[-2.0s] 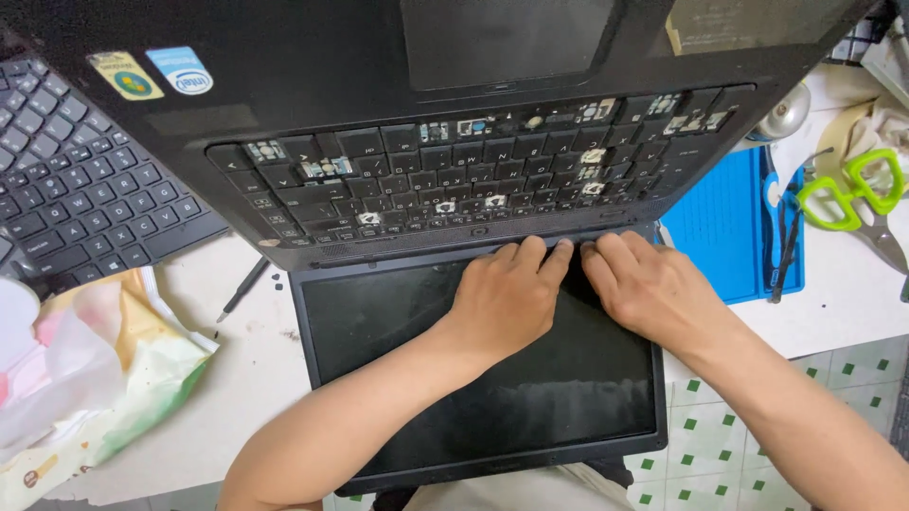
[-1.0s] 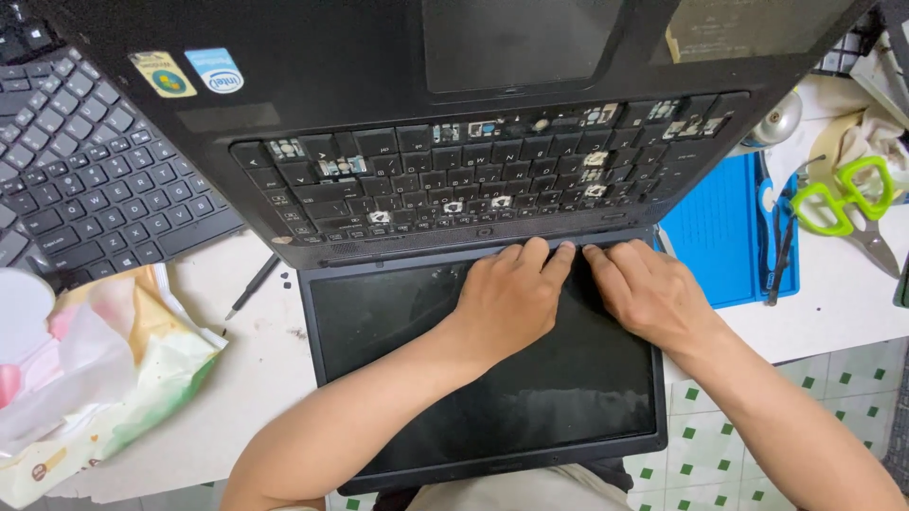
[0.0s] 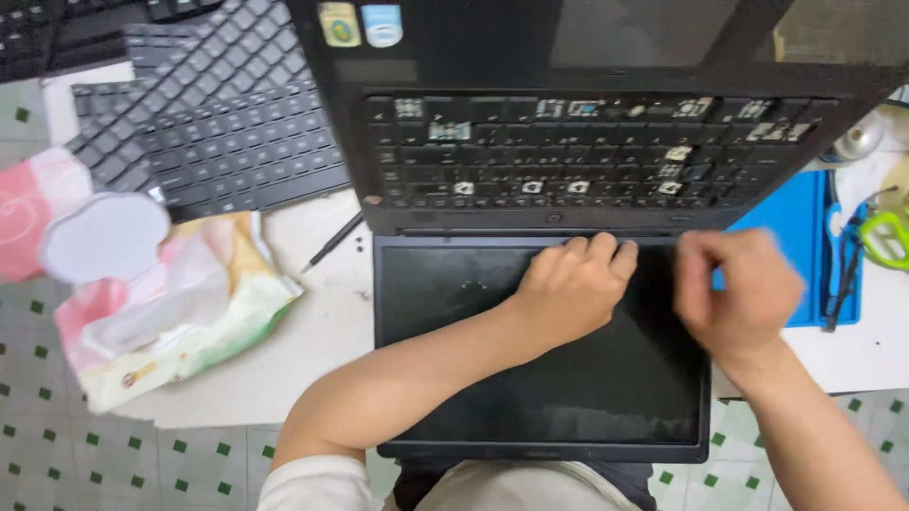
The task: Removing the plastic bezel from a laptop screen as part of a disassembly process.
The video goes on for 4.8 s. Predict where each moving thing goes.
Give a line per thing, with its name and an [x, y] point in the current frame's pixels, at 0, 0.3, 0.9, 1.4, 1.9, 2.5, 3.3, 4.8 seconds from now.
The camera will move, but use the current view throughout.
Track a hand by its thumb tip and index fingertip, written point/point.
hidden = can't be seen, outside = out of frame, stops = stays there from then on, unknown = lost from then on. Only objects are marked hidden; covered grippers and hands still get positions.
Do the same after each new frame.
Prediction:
small thin metal blade: hidden [620, 180] [737, 253] [799, 292] [786, 289] [781, 292] [777, 283] [778, 277]
left hand: [601, 277]/[627, 244] [599, 280]/[622, 260] [618, 274]/[615, 279] [618, 300]/[621, 273] [608, 291]/[629, 264] [644, 311]/[651, 275] [609, 291]/[624, 248] [624, 290]/[644, 253]
right hand: [696, 244]/[691, 243] [652, 173]/[650, 176] unknown

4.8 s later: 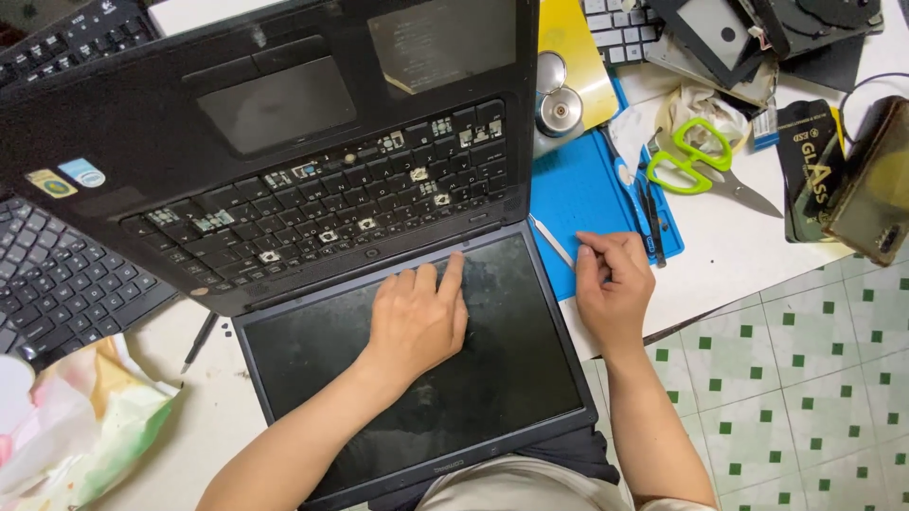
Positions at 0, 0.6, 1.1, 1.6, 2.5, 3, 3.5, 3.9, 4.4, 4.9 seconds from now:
small thin metal blade: [579, 238] [544, 240] [480, 241] [479, 243] stops
left hand: [454, 295]/[459, 257] [461, 288]/[456, 252] [452, 278]/[453, 247] [431, 279]/[447, 244] [432, 281]/[448, 250] [437, 282]/[448, 250] [454, 281]/[452, 250] stops
right hand: [591, 244]/[579, 233] [559, 246]/[548, 240] [492, 249]/[490, 241] [487, 247]/[482, 245] [483, 250]/[479, 252] stops

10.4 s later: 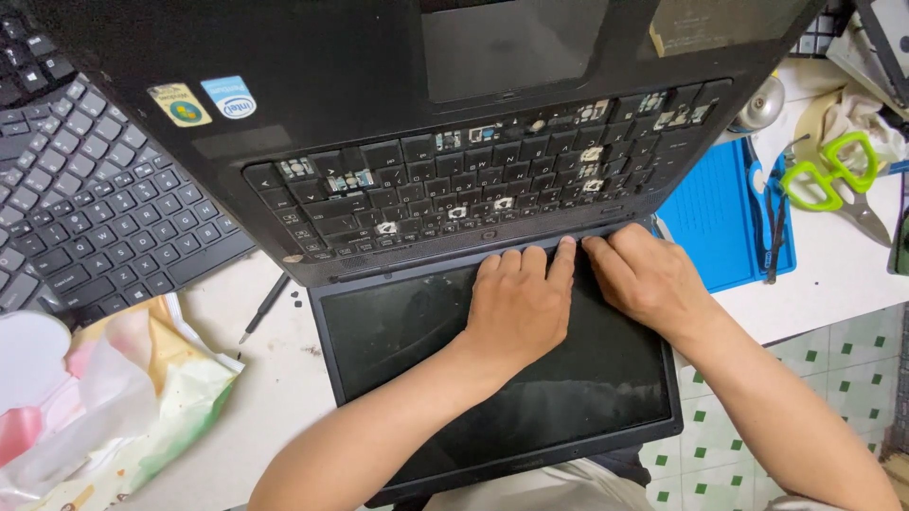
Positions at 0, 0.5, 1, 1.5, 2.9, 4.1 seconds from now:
left hand: [566, 275]/[569, 241] [569, 277]/[574, 239] [583, 281]/[587, 246] [595, 286]/[598, 251] [585, 285]/[586, 250] [130, 73]/[144, 70]
right hand: [595, 246]/[590, 241] [595, 253]/[588, 242] [605, 253]/[599, 249] [635, 256]/[632, 266] [637, 243]/[638, 248] [627, 240]/[628, 245]

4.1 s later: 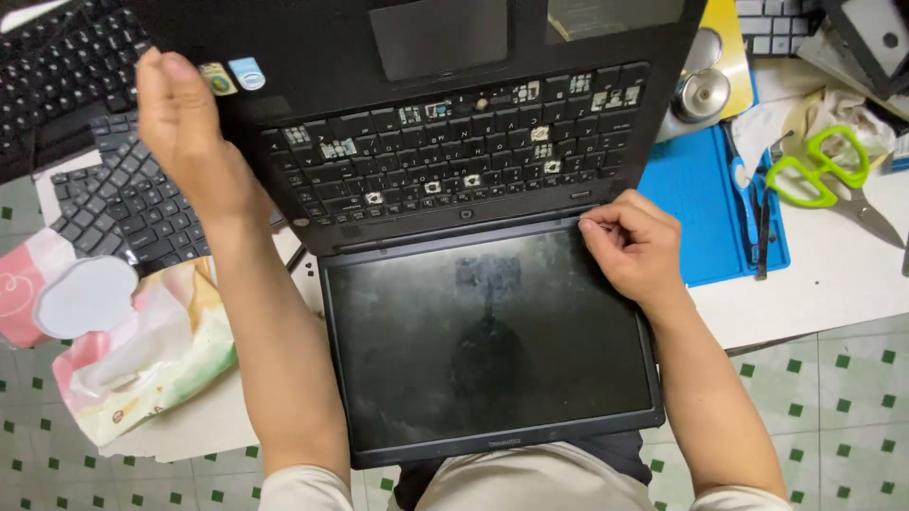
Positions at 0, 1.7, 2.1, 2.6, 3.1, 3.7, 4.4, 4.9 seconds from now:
left hand: [169, 63]/[183, 66] [135, 64]/[158, 21] [137, 70]/[157, 22] [141, 70]/[161, 20] [152, 61]/[165, 7] [154, 56]/[169, 6] [149, 50]/outside [148, 54]/[157, 6]
right hand: [584, 220]/[585, 225] [587, 241]/[581, 240] [577, 241]/[575, 247] [572, 239]/[571, 254] stops

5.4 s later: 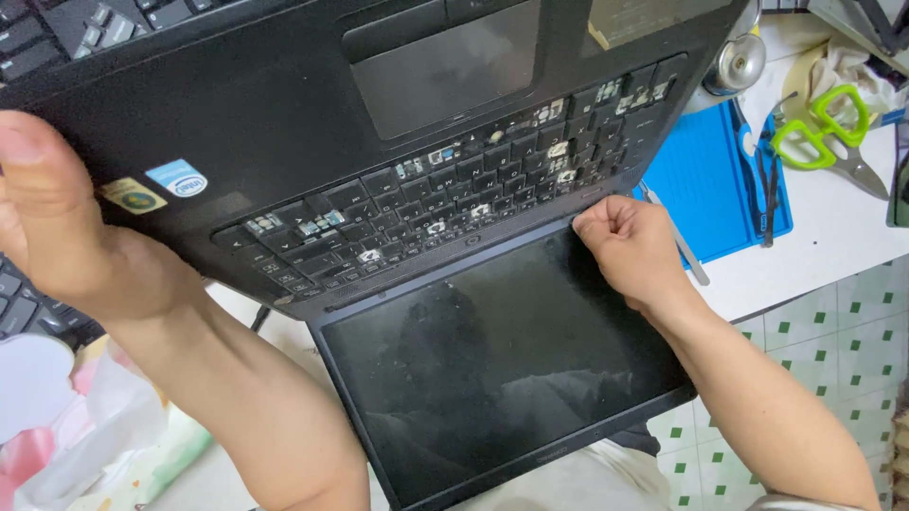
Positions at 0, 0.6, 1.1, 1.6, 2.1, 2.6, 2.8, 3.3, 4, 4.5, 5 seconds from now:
left hand: [15, 133]/[22, 40] [6, 136]/[9, 45] [5, 128]/outside [8, 130]/outside [3, 130]/[1, 41] [8, 132]/[30, 38] [6, 132]/[27, 39] [18, 134]/[25, 30] [20, 134]/[30, 57] [7, 134]/outside [21, 131]/[34, 37]

